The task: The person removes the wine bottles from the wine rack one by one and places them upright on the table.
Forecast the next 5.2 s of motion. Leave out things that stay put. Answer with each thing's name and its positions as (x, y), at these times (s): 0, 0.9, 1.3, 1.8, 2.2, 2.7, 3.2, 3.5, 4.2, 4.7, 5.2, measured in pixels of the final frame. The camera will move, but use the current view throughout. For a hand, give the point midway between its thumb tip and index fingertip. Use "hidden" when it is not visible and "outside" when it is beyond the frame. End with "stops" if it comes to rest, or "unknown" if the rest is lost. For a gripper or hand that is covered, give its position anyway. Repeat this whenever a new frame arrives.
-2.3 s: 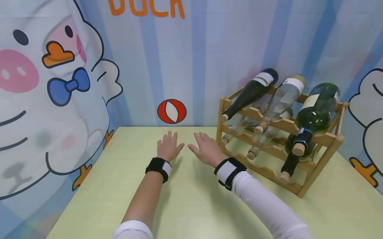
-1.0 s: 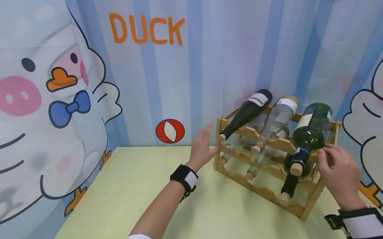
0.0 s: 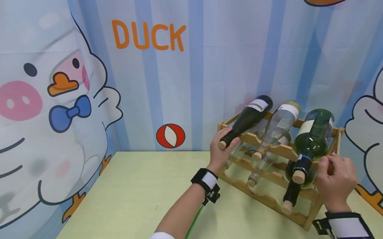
slender dark green wine bottle: (247, 119) (223, 134) (217, 141) (212, 155) (198, 169) (187, 168) (183, 163) (183, 159) stops
left hand: (231, 133) (198, 150) (195, 162) (193, 180) (195, 185) (189, 149) (187, 124) (184, 118) stops
right hand: (316, 155) (318, 149) (223, 154) (211, 149) (196, 163) (182, 164) (181, 158) (180, 155) (182, 152) (214, 138) (321, 140)

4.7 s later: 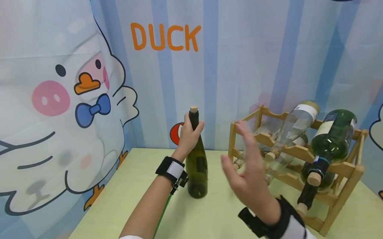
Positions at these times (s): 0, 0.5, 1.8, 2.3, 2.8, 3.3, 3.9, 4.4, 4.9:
clear wine bottle with white and gold label: (294, 127) (294, 127) (294, 127) (294, 127) (295, 127) (294, 127) (288, 133) (285, 135) (285, 136)
left hand: (198, 116) (198, 116) (258, 143) (273, 144) (277, 140) (279, 142) (273, 147) (267, 152) (266, 153)
right hand: (226, 136) (340, 142) (333, 157) stops

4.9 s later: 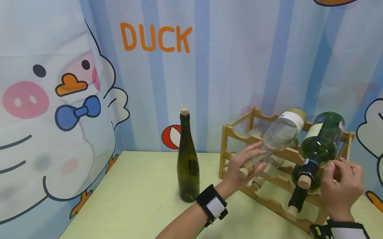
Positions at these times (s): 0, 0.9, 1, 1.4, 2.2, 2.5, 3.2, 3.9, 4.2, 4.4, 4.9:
clear wine bottle with white and gold label: (276, 138) (255, 160) (254, 163) (253, 170) (253, 177) (251, 185) (232, 196) (221, 193) (216, 186) (213, 182) (210, 176)
left hand: (258, 155) (233, 183) (233, 188) (236, 201) (239, 211) (239, 218) (233, 203) (222, 178) (218, 167) (215, 162) (210, 150)
right hand: (322, 160) (257, 175) (250, 172) (248, 164) (247, 170) (245, 179) (227, 187) (212, 184) (208, 178) (207, 176) (206, 170)

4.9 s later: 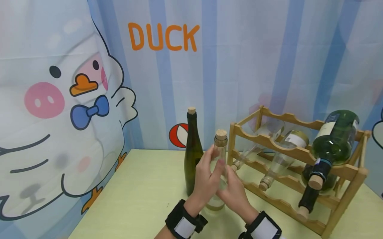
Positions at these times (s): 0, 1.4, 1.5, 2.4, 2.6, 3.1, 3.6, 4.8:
left hand: (218, 149) (214, 137) stops
right hand: (213, 169) (212, 162) (212, 162) (214, 161) (214, 161) (218, 162) (236, 160) (342, 160)

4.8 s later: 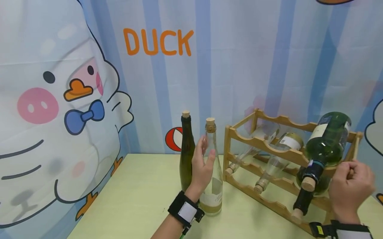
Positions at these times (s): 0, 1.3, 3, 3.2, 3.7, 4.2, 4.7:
wide green wine bottle with blue neck foil: (325, 145) (326, 146) hidden (263, 184) (193, 179) (184, 180) (178, 180)
left hand: (207, 141) (309, 170) unknown

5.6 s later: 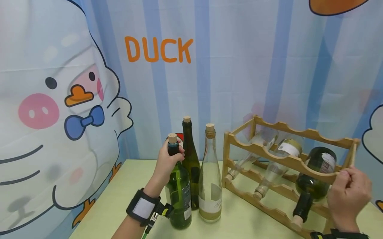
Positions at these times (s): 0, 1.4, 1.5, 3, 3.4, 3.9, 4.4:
clear wine bottle with white and gold label: (276, 168) (276, 168) (275, 167) (264, 183) (265, 180) (265, 181) (252, 187)
left hand: (182, 145) (254, 175) (258, 177) (258, 210) (257, 208) (258, 209) (252, 216)

